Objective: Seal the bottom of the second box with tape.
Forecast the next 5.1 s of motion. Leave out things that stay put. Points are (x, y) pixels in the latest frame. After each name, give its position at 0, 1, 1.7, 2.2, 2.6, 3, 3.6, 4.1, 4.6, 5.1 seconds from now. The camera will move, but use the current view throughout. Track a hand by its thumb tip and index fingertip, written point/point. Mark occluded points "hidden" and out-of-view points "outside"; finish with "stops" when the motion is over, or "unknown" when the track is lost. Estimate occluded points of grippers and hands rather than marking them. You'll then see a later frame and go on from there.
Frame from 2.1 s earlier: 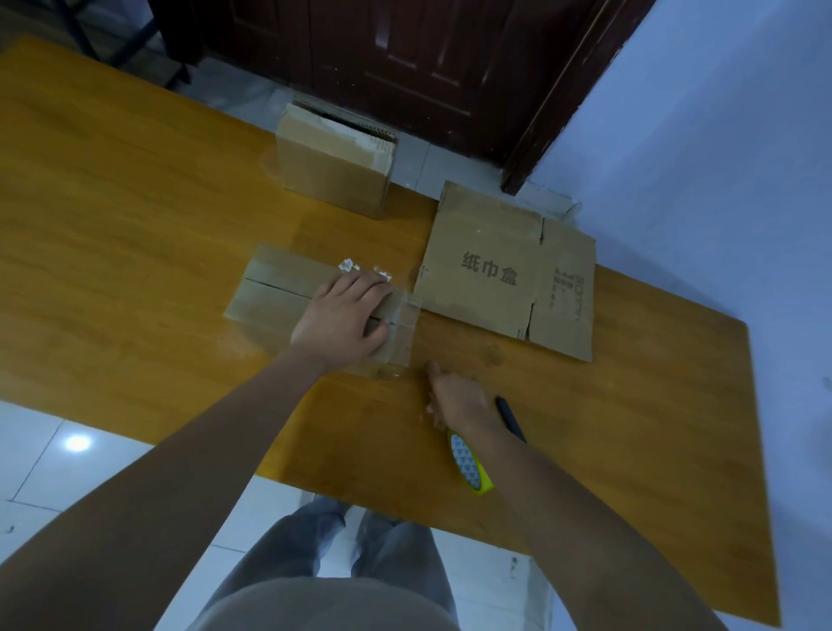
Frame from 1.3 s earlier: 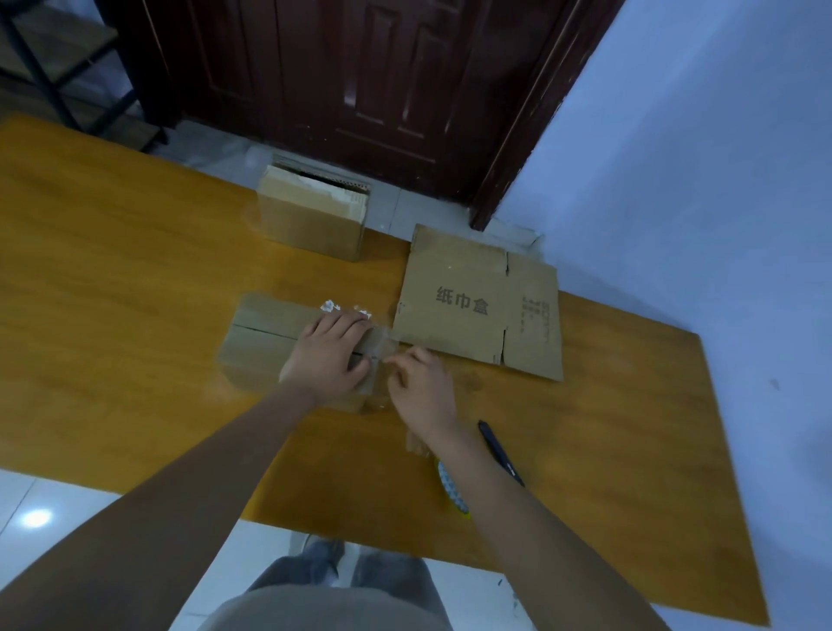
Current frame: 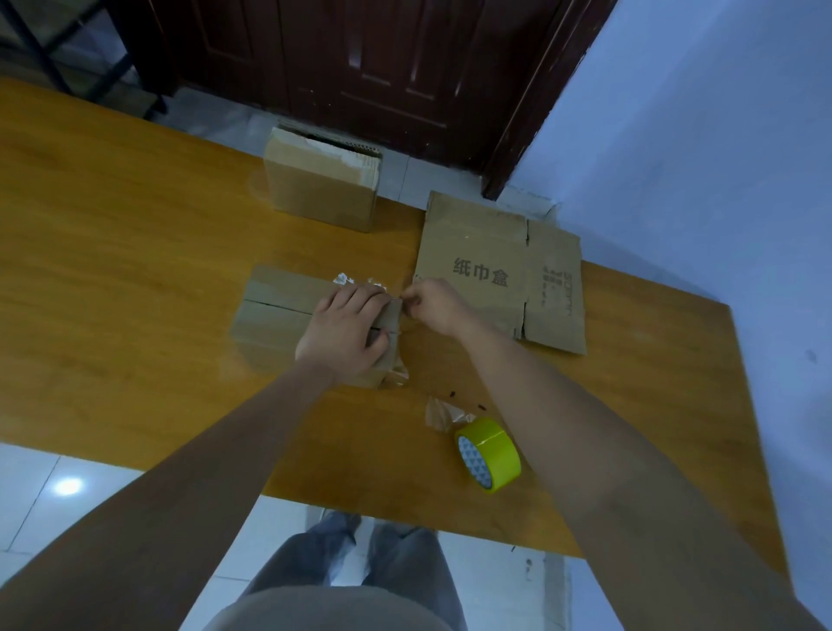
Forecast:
right hand: (408, 308)/(401, 316) (407, 339)/(388, 326) (395, 383)/(396, 376) (393, 372)/(400, 378) (393, 370)/(397, 370) (407, 404)/(405, 395) (402, 348)/(419, 346) (401, 361)/(395, 326) (392, 370)/(386, 336) (382, 380)/(386, 359)

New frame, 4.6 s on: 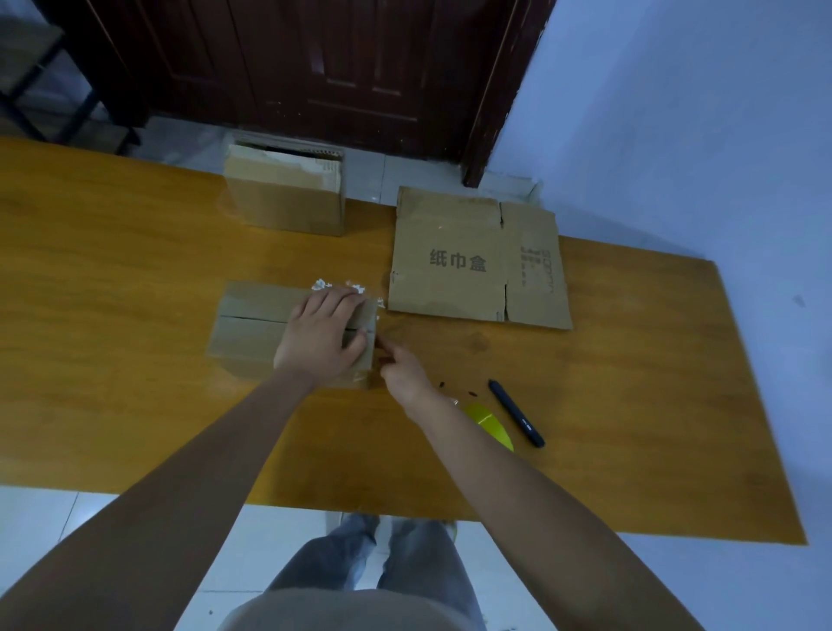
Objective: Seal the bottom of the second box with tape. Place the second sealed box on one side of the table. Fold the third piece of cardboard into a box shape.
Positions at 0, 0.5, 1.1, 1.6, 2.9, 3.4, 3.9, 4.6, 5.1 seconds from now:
small plain cardboard box: (291, 332) (292, 335) (291, 333) (291, 337) (318, 255) (305, 233) (275, 238) (258, 228) (243, 210)
left hand: (363, 329)/(360, 299) (364, 330)/(359, 298) (360, 328)/(357, 297) (361, 322)/(357, 288) (217, 221)/(216, 228) (182, 207)/(207, 252) (192, 226)/(203, 218) (179, 191)/(179, 179) (400, 250)/(399, 243)
right hand: (375, 369)/(366, 336) (364, 379)/(366, 359) (355, 373)/(380, 349) (365, 371)/(381, 378) (426, 191)/(403, 236) (404, 200)/(397, 236) (325, 230)/(342, 235) (330, 229)/(351, 221) (510, 274)/(517, 268)

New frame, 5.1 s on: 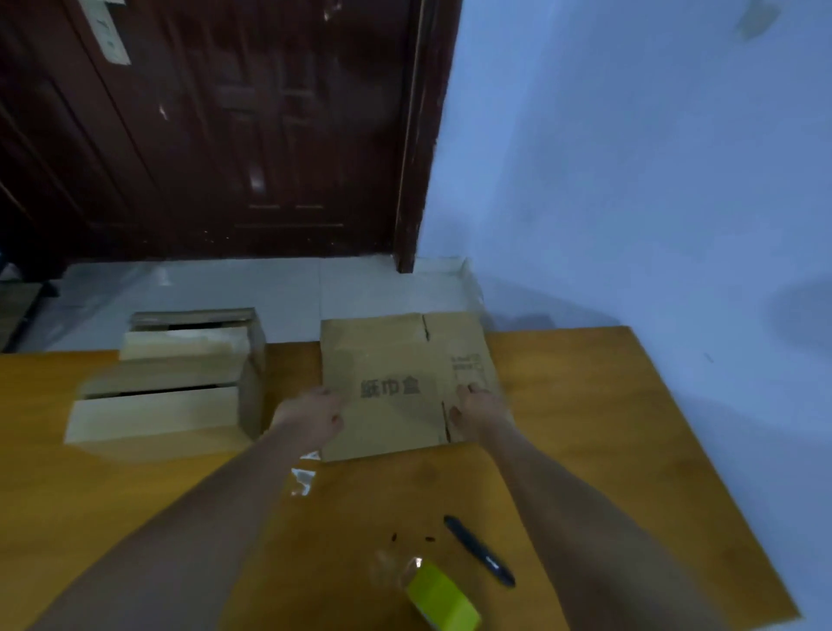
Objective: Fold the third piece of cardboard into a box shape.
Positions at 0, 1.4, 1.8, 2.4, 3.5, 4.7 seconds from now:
cardboard box with printed Chinese characters: (406, 384) (393, 354) (245, 528) (194, 575) outside outside
left hand: (338, 409)/(337, 397) (247, 404)/(263, 345) (74, 621)/(87, 507) outside outside (8, 544)/(85, 598)
right hand: (453, 404)/(459, 392) (512, 371)/(489, 384) unknown

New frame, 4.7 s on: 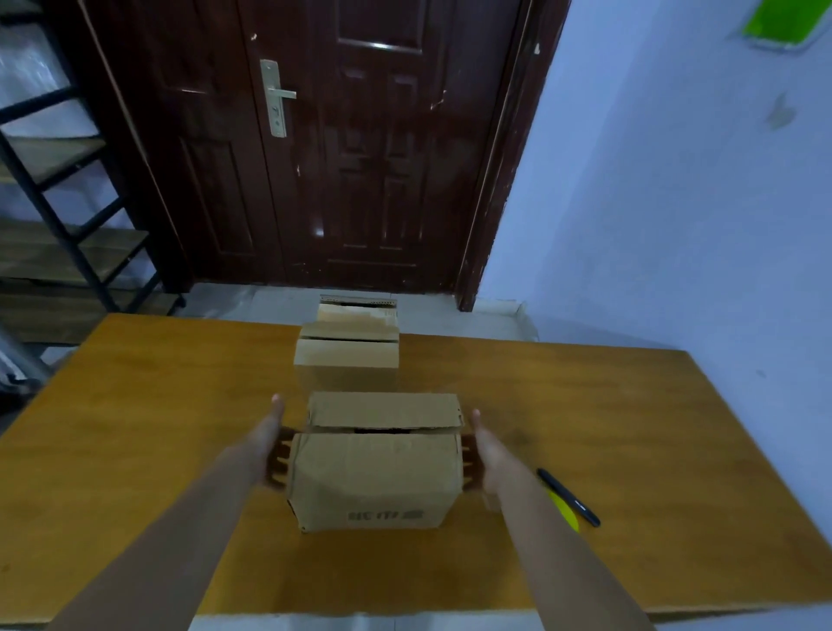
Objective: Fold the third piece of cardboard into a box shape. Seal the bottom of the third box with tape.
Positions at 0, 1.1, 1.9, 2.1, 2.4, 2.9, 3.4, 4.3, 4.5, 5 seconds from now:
cardboard box with printed Chinese characters: (377, 461) (402, 458) (399, 451) (399, 455) (397, 454) (397, 454) (398, 456) (402, 455) (400, 459) (401, 466)
yellow tape roll: (564, 513) (564, 513) (564, 513) (564, 513) (564, 513) (564, 513) (564, 513) hidden hidden (569, 488)
left hand: (282, 394)/(310, 443) (331, 417)/(339, 423) (349, 434)/(356, 425) (347, 425)/(356, 445) (315, 408)/(341, 427) (356, 455)/(338, 404) (355, 446)/(374, 426) (373, 448)/(374, 439) (371, 449)/(374, 439) (417, 425)/(397, 397)
right hand: (473, 406)/(443, 448) (490, 445)/(475, 453) (452, 446)/(447, 451) (460, 440)/(456, 449) (465, 446)/(464, 427) (444, 445)/(478, 386) (453, 453)/(448, 432) unknown

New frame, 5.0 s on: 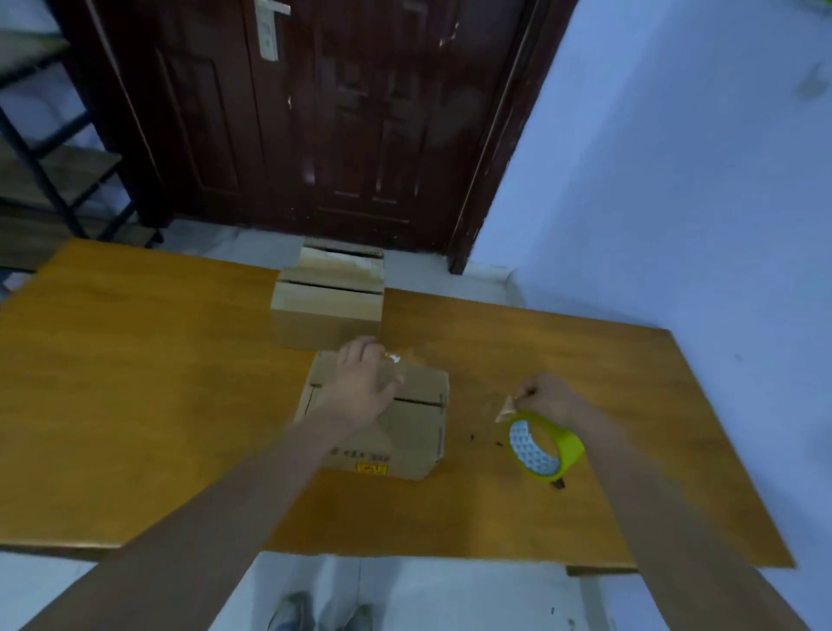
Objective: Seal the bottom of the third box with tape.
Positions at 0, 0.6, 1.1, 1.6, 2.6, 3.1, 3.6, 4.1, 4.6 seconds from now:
yellow tape roll: (545, 446) (502, 381) (443, 291) (487, 324) (527, 392) (512, 386) (526, 395) (492, 402) (477, 406)
left hand: (396, 374)/(378, 344) (443, 334)/(442, 344) (380, 280)/(390, 287) (353, 259)/(358, 260) (320, 322)/(321, 331) unknown
right hand: (516, 407)/(526, 414) (465, 335)/(465, 339) (459, 282)/(454, 282) (455, 299)/(467, 313) (474, 356)/(510, 369) (491, 363)/(505, 379) (500, 379)/(518, 396) (463, 385)/(489, 407) (450, 394)/(465, 386)

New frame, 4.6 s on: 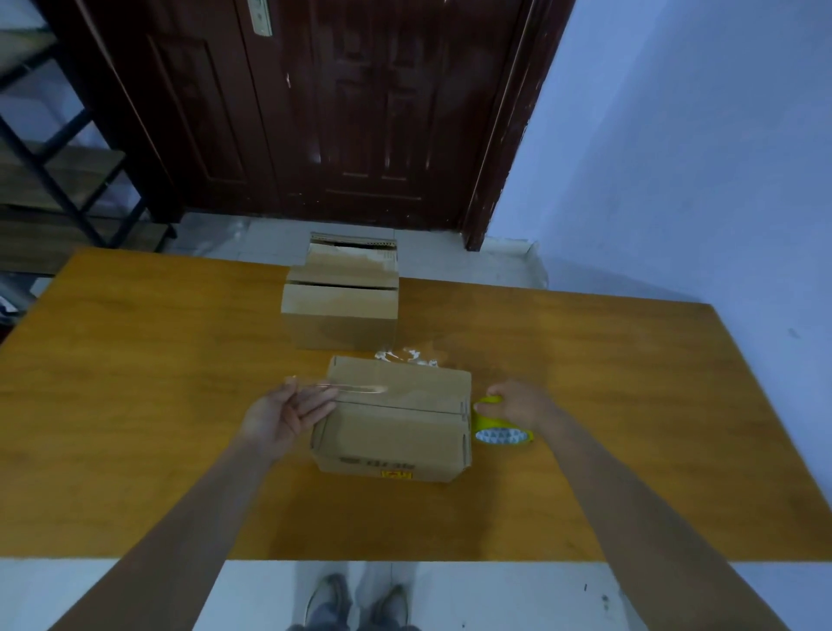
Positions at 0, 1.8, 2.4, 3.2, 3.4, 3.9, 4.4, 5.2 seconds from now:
cardboard box with printed Chinese characters: (393, 419) (393, 419) (378, 404) (386, 409) (381, 410) (379, 405) (384, 400) (384, 399)
yellow tape roll: (503, 423) (479, 454) (475, 456) (509, 484) (504, 494) (496, 494) (512, 490) (514, 490)
black pen-shaped cutter: (572, 455) (572, 455) (572, 455) (572, 455) (572, 455) (572, 455) (569, 450) (506, 441)
left hand: (297, 380)/(319, 394) (274, 375)/(280, 377) (446, 420)/(430, 393) (455, 420)/(433, 393) (442, 423)/(428, 400) (495, 481)/(436, 418) (500, 479)/(440, 408) (502, 473)/(442, 410)
right hand: (472, 403)/(487, 392) (469, 426)/(474, 441) (472, 428)/(466, 429) (493, 459)/(521, 478) (491, 465)/(514, 489) (494, 460)/(481, 477) (564, 458)/(573, 445) (504, 438)/(496, 434)

